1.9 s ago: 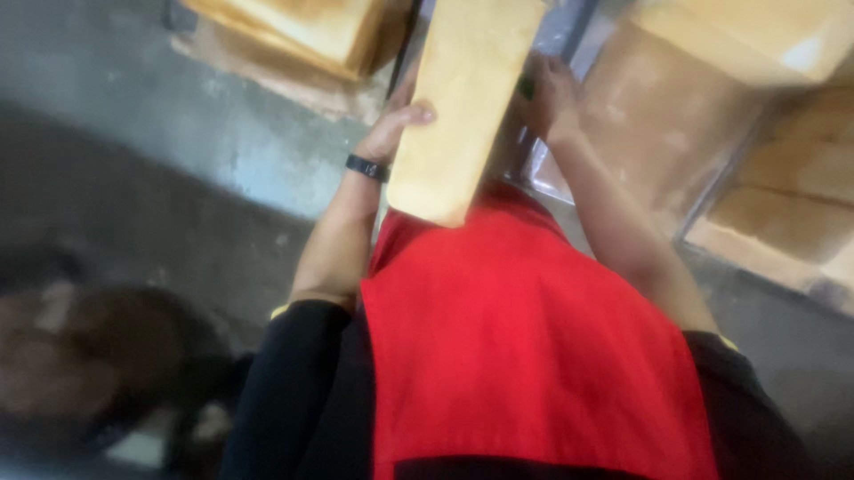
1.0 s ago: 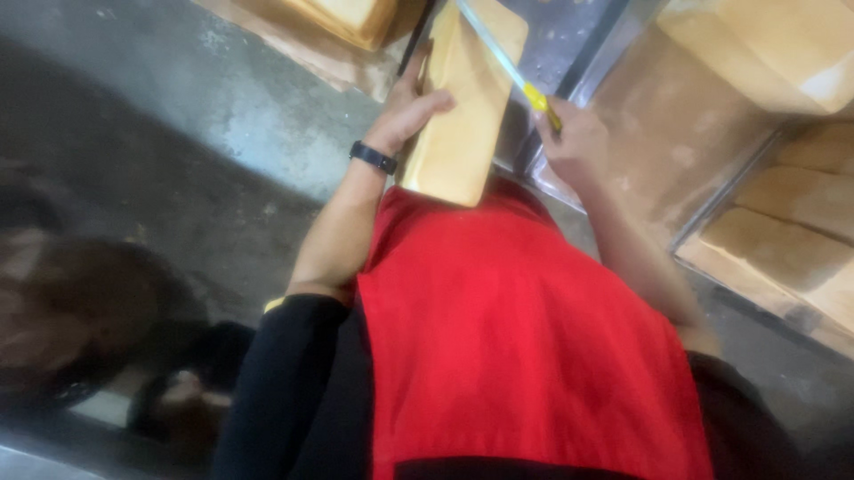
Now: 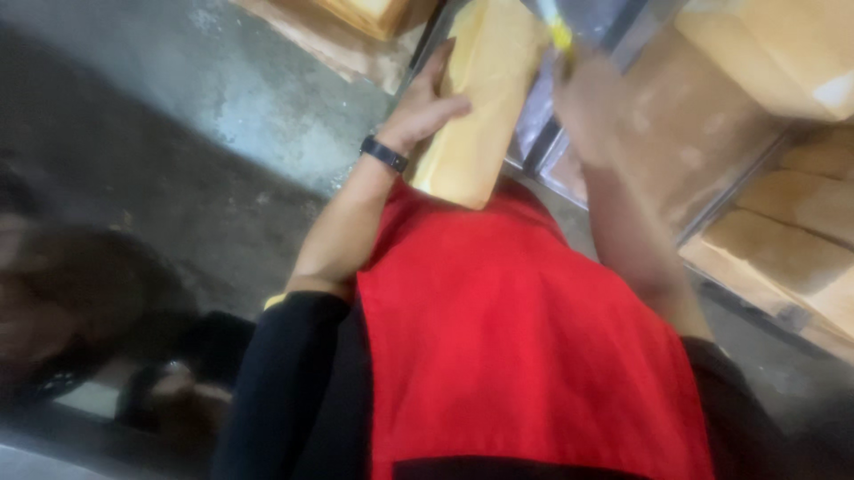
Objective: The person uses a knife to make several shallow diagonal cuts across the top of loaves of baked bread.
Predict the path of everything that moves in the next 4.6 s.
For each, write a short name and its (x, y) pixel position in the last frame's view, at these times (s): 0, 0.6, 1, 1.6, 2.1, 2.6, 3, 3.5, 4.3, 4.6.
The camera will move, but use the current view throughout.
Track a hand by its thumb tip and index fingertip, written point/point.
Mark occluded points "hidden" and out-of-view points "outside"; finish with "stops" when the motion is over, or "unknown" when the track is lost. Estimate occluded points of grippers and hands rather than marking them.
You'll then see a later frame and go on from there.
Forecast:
long knife with yellow and green handle: (554, 19) outside outside outside outside outside outside outside outside outside
pale rectangular bread loaf: (480, 104) (503, 120) (571, 156) (668, 84) (685, 47) (725, 78) stops
left hand: (464, 106)/(449, 38) (501, 89)/(527, 102) (624, 130)/(604, 97) (608, 109)/(632, 19) (636, 29)/outside (673, 24)/outside (548, 28)/outside outside (490, 59)/outside (494, 52)/outside
right hand: (560, 57)/(572, 53) (650, 82)/(598, 53) (712, 170)/(660, 135) (687, 158)/(682, 150) (731, 121)/(746, 113) (783, 125)/(822, 130) outside outside (541, 36)/outside (614, 51)/(629, 18)

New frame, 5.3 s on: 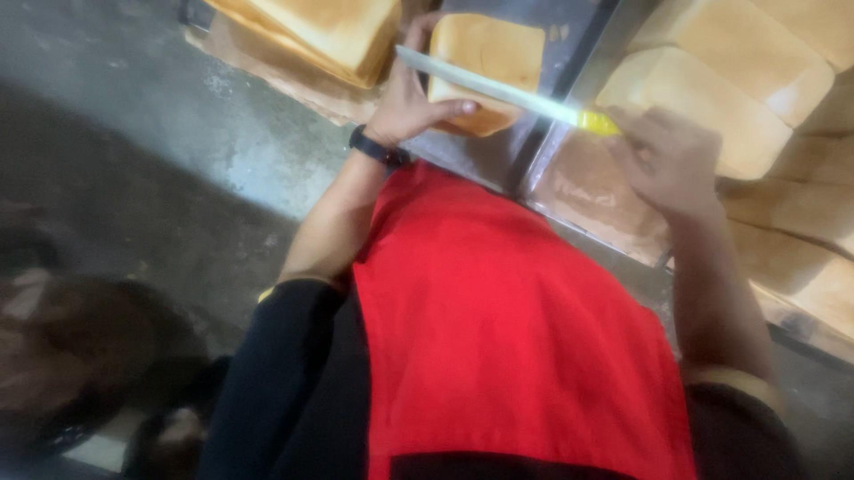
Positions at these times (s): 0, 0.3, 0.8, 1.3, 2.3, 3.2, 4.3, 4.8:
long knife with yellow and green handle: (534, 101) (555, 102) (620, 105) (623, 74) (584, 122) (576, 54) (578, 66) (576, 90)
golden rectangular bread loaf: (486, 72) (485, 70) (478, 72) (489, 69) (533, 49) (491, 81) (485, 98) (483, 101)
left hand: (474, 110)/(450, 19) (471, 106)/(451, 19) (468, 94)/(447, 13) (482, 88)/(460, 4) (438, 54)/outside (487, 129)/(458, 33) (419, 45)/(481, 35) (421, 44)/(477, 37)
right hand: (613, 139)/(611, 116) (640, 136)/(638, 113) (695, 158)/(697, 132) (626, 99)/(623, 101) (579, 82)/(573, 74) (596, 82)/(578, 84) (608, 113)/(612, 87) (630, 146)/(640, 128)

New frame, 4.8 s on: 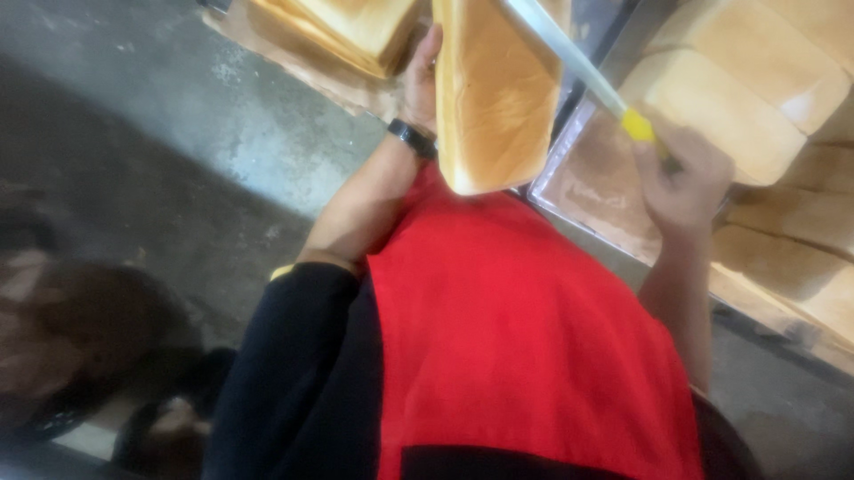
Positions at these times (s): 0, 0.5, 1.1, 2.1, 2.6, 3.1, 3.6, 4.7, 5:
long knife with yellow and green handle: (594, 80) (598, 84) (569, 82) (564, 25) (538, 49) (512, 71) (488, 93) (503, 91) (593, 68)
left hand: (435, 28)/(492, 25) (441, 34)/(501, 32) (444, 34)/(502, 39) (471, 53)/(514, 63) (471, 54)/(515, 65) (444, 29)/(504, 31) (440, 27)/(490, 31) (449, 34)/(503, 40) (448, 32)/(504, 35)
right hand: (642, 141)/(652, 124) (647, 149)/(658, 132) (607, 144)/(620, 128) (537, 22)/(560, 9) unknown

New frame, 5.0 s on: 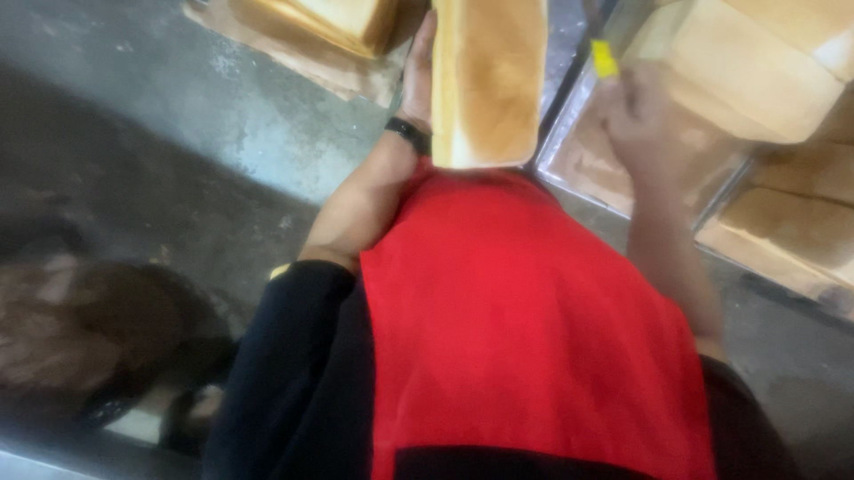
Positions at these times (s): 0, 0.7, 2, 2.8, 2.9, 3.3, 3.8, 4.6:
long knife with yellow and green handle: (596, 33) (583, 11) hidden (532, 27) (551, 33) (559, 82) (513, 96) (541, 119)
golden rectangular bread loaf: (490, 73) (497, 72) (538, 79) (417, 53) (408, 49) (389, 36) (371, 33) (380, 39)
left hand: (432, 14)/(493, 9) (485, 47)/outside (450, 31)/(478, 21) (329, 11)/outside (324, 15)/outside (315, 10)/outside (285, 6)/outside (297, 1)/outside
right hand: (606, 86)/(608, 70) (537, 42)/(541, 50) (603, 39)/(560, 22) (539, 76)/(554, 35) (541, 64)/(554, 37) (561, 98)/(558, 75) (568, 139)/(564, 125) (598, 161)/(605, 151)

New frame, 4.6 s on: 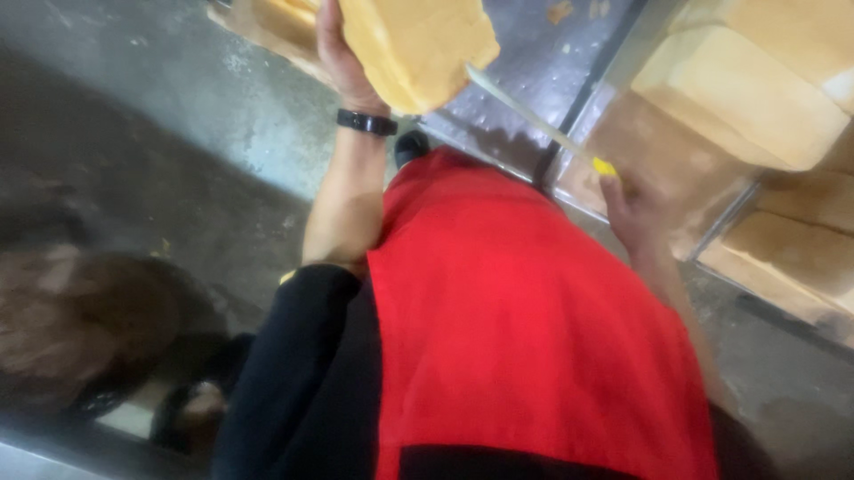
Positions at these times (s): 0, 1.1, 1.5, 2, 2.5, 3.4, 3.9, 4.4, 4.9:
long knife with yellow and green handle: (554, 132) (599, 168) (590, 137) (568, 87) (568, 87) (568, 87) (568, 87) (568, 87) (622, 89)
golden rectangular bread loaf: (416, 45) (426, 49) (426, 45) (625, 62) (815, 168) (743, 158) (820, 174) stops
golden rectangular bread loaf: (294, 11) (294, 11) (294, 11) (294, 11) (294, 11) (294, 11) (294, 11) (491, 64) (565, 83)
left hand: (326, 2)/outside (328, 7)/outside (343, 3)/outside (493, 73)/outside (593, 136)/(627, 37) (557, 127)/(566, 68) (511, 134)/(510, 91) (430, 77)/(446, 35) (547, 130)/(521, 30)
right hand: (607, 177)/(614, 167) (612, 177)/(603, 184) (594, 148)/(591, 152) (569, 110)/(599, 45) (691, 192)/(675, 149) (724, 196)/(693, 187) (511, 82)/outside (602, 95)/(584, 76) (611, 114)/(616, 93)

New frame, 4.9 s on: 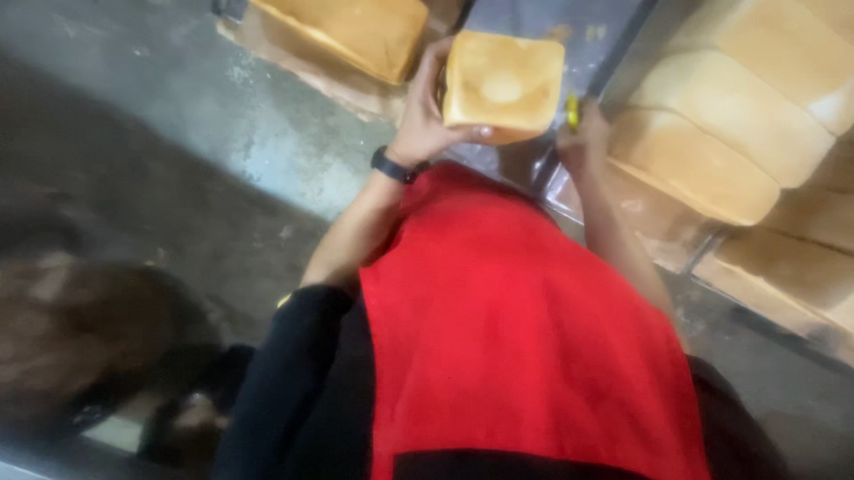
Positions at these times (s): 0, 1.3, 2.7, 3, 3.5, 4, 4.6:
long knife with yellow and green handle: (572, 93) (594, 107) (523, 114) (530, 122) (569, 126) (649, 91) (576, 122)
golden rectangular bread loaf: (503, 85) (514, 83) (531, 81) (527, 87) (525, 90) (526, 88) (514, 87)
left hand: (491, 131)/(461, 35) (507, 130)/(473, 34) (511, 135)/(486, 33) (504, 132)/(483, 34) (503, 129)/(480, 31) (502, 125)/(486, 27) (486, 122)/(473, 27)
right hand: (569, 118)/(573, 98) (677, 165)/(666, 176) (596, 162)/(599, 138) (588, 157)/(594, 132) (632, 157)/(631, 134) (674, 151)/(676, 128) (638, 160)/(635, 138)

